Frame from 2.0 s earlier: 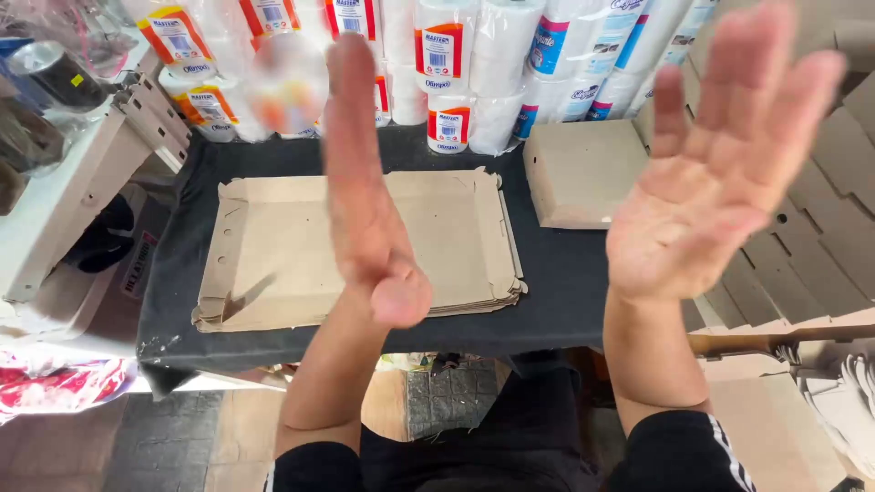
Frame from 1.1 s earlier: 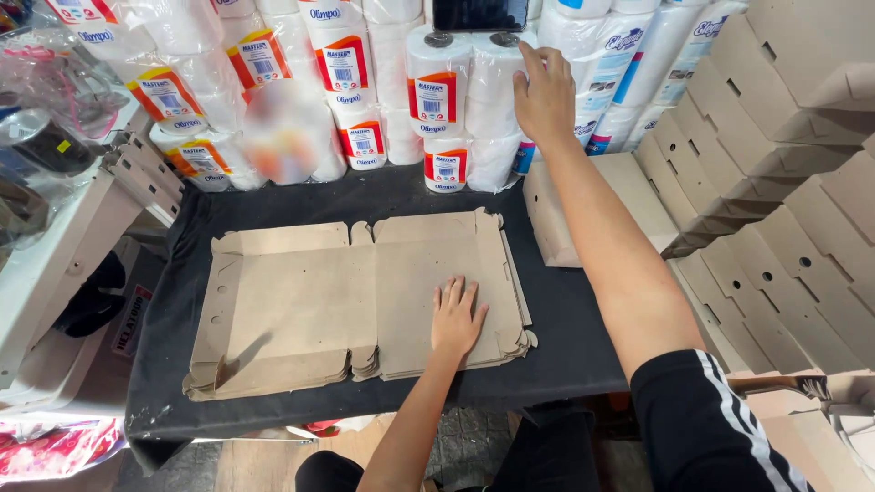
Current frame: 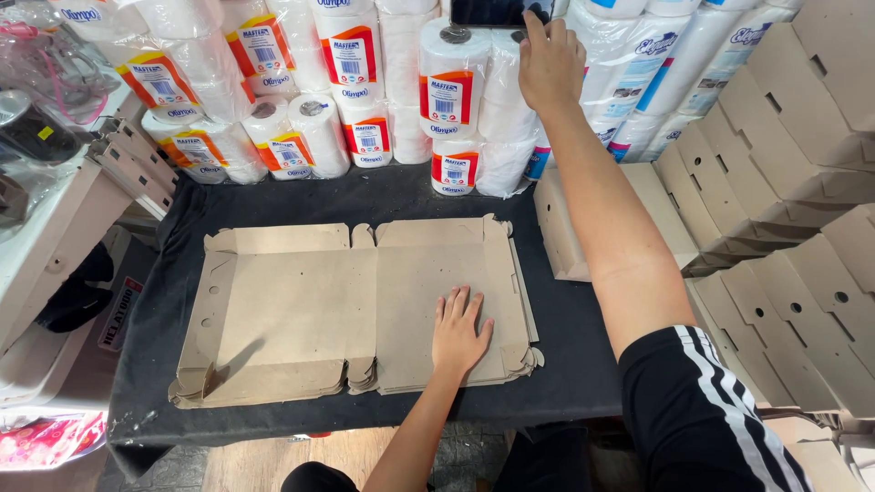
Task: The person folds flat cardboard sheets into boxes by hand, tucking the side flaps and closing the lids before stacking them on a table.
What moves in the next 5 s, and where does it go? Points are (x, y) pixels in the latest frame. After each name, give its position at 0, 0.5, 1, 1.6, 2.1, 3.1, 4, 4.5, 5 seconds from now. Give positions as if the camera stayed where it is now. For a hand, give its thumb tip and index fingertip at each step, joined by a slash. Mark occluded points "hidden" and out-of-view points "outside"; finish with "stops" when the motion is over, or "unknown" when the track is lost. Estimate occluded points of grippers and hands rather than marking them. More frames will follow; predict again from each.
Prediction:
left hand: (491, 318)/(481, 294) (490, 326)/(481, 303) (467, 332)/(469, 317) (406, 374)/(417, 343) (508, 359)/(512, 330) (468, 355)/(475, 327) (403, 350)/(411, 323) (393, 360)/(401, 306) (340, 372)/(355, 347)
right hand: (524, 42)/(525, 11) (519, 141)/(512, 113) (509, 304)/(499, 276) (484, 347)/(471, 314) (564, 334)/(550, 302) (523, 325)/(509, 296) (457, 326)/(445, 291) (478, 307)/(457, 251) (548, 343)/(524, 316)

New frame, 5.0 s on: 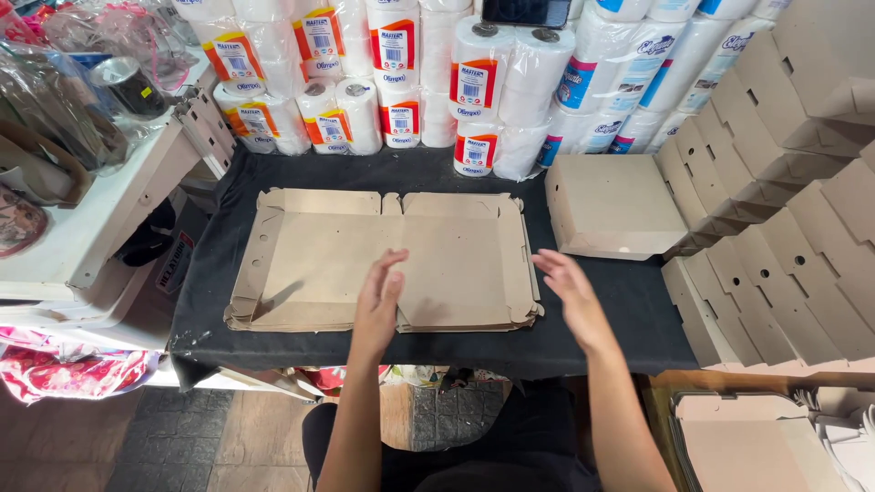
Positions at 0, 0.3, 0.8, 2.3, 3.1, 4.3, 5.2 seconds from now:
brown cardboard box blank: (387, 258) (387, 258) (387, 258) (383, 257) (393, 266) (390, 274) (397, 284)
left hand: (398, 271)/(408, 258) (269, 268)/(263, 244) (431, 263)/(444, 235) (460, 325)/(462, 309) (466, 295)/(464, 299) (471, 302)/(469, 306) (466, 334)/(467, 336)
right hand: (560, 268)/(541, 252) (714, 274)/(706, 252) (504, 258)/(485, 240) (531, 303)/(529, 301) (545, 282)/(543, 279) (521, 280)/(537, 265) (540, 229)/(527, 225)

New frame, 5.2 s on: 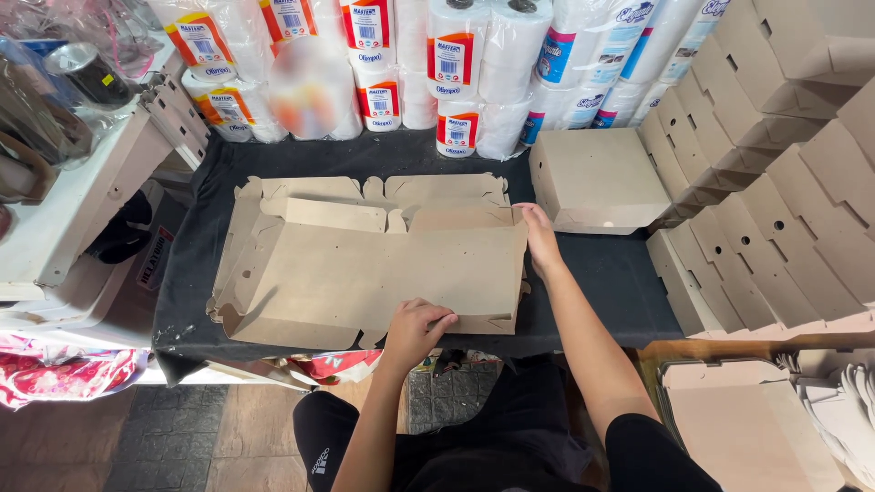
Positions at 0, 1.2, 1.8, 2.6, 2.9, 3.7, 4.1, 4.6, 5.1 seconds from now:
brown cardboard box blank: (383, 271) (387, 272) (384, 271) (414, 268) (418, 269) (427, 260) (433, 261) stops
left hand: (453, 317)/(453, 319) (461, 323)/(462, 323) (431, 332)/(430, 324) (456, 301)/(459, 302) (460, 314)/(465, 300) (401, 337)/(401, 325) (406, 315)/(408, 313) (408, 304)/(409, 302) (426, 308)/(428, 306)
right hand: (524, 208)/(511, 205) (507, 220)/(504, 218) (534, 215)/(523, 224) (475, 315)/(470, 292) (466, 306)/(459, 300) (491, 283)/(483, 284) (462, 287)/(455, 285) (464, 287)/(457, 280) (441, 299)/(462, 279)

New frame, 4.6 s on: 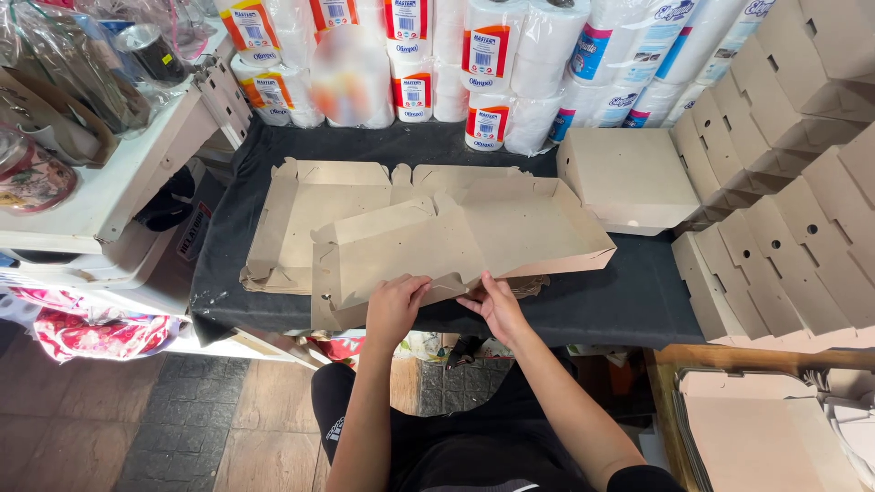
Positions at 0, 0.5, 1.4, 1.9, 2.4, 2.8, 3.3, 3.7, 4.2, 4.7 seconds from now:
left hand: (429, 286)/(431, 284) (446, 292)/(448, 291) (458, 298)/(454, 296) (462, 304)/(458, 303) (459, 302)/(456, 301) (460, 303)/(456, 301) (458, 304)/(457, 303) (456, 302)/(457, 304) (461, 305)/(462, 301) (401, 293)/(393, 284)
right hand: (484, 276)/(478, 269) (461, 286)/(483, 269) (462, 285)/(481, 270) (463, 288)/(481, 277) (468, 293)/(485, 278) (467, 296)/(484, 280) (464, 301)/(487, 279) (465, 302)/(489, 282) (467, 295)/(487, 276) (475, 293)/(491, 278)

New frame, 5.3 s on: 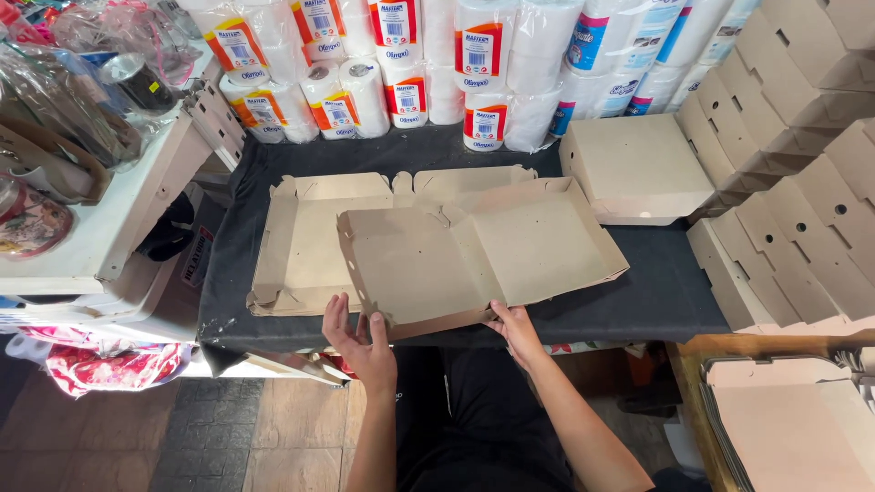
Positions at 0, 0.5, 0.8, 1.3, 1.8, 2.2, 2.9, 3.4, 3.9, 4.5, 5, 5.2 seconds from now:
brown cardboard box blank: (468, 254) (472, 251) (475, 249) (489, 234) (500, 226) (500, 232) (502, 229) (502, 230) (504, 231) (510, 235) (513, 241) (515, 240)
left hand: (378, 315)/(341, 302) (409, 313)/(365, 293) (437, 289)/(399, 267) (486, 268)/(463, 237) (494, 275)/(493, 236) (488, 274)/(477, 229) (498, 279)/(483, 237) (507, 287)/(487, 252) (509, 289)/(487, 249) (507, 308)/(488, 275) (515, 324)/(502, 297) (518, 327)/(506, 303)
right hand: (492, 303)/(499, 289) (492, 297)/(497, 287) (496, 296)/(497, 292) (517, 293)/(515, 304) (501, 282)/(509, 253) (489, 298)/(504, 280) (511, 266)/(509, 253) (509, 268)/(500, 258) (508, 274)/(499, 264) (508, 209)/(500, 197) (493, 161)/(492, 144) (494, 155)/(486, 138)

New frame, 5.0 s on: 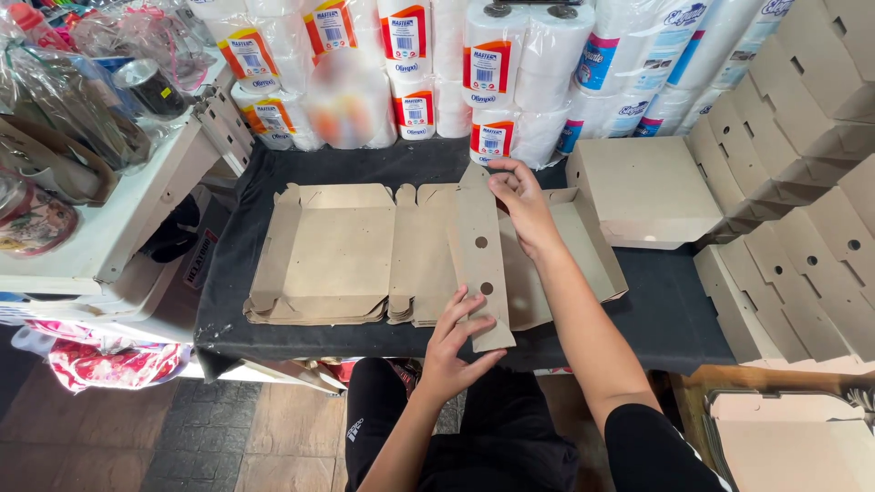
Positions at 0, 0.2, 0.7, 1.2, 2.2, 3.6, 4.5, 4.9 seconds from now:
brown cardboard box blank: (510, 262) (512, 262) (511, 263) (509, 262) (491, 279) (465, 240) (470, 263) (474, 263)
left hand: (507, 349)/(495, 320) (511, 352)/(499, 327) (507, 350)/(496, 327) (508, 347)/(496, 324) (435, 339)/(425, 356) (346, 314)/(317, 291) (358, 316)/(337, 292) (359, 319)/(339, 294)
right hand: (493, 180)/(493, 163) (494, 174)/(487, 157) (488, 197)/(481, 168) (483, 206)/(486, 189) (466, 227)/(458, 207) (467, 165)/(448, 157) (464, 211)/(446, 208) (467, 204)/(453, 202)

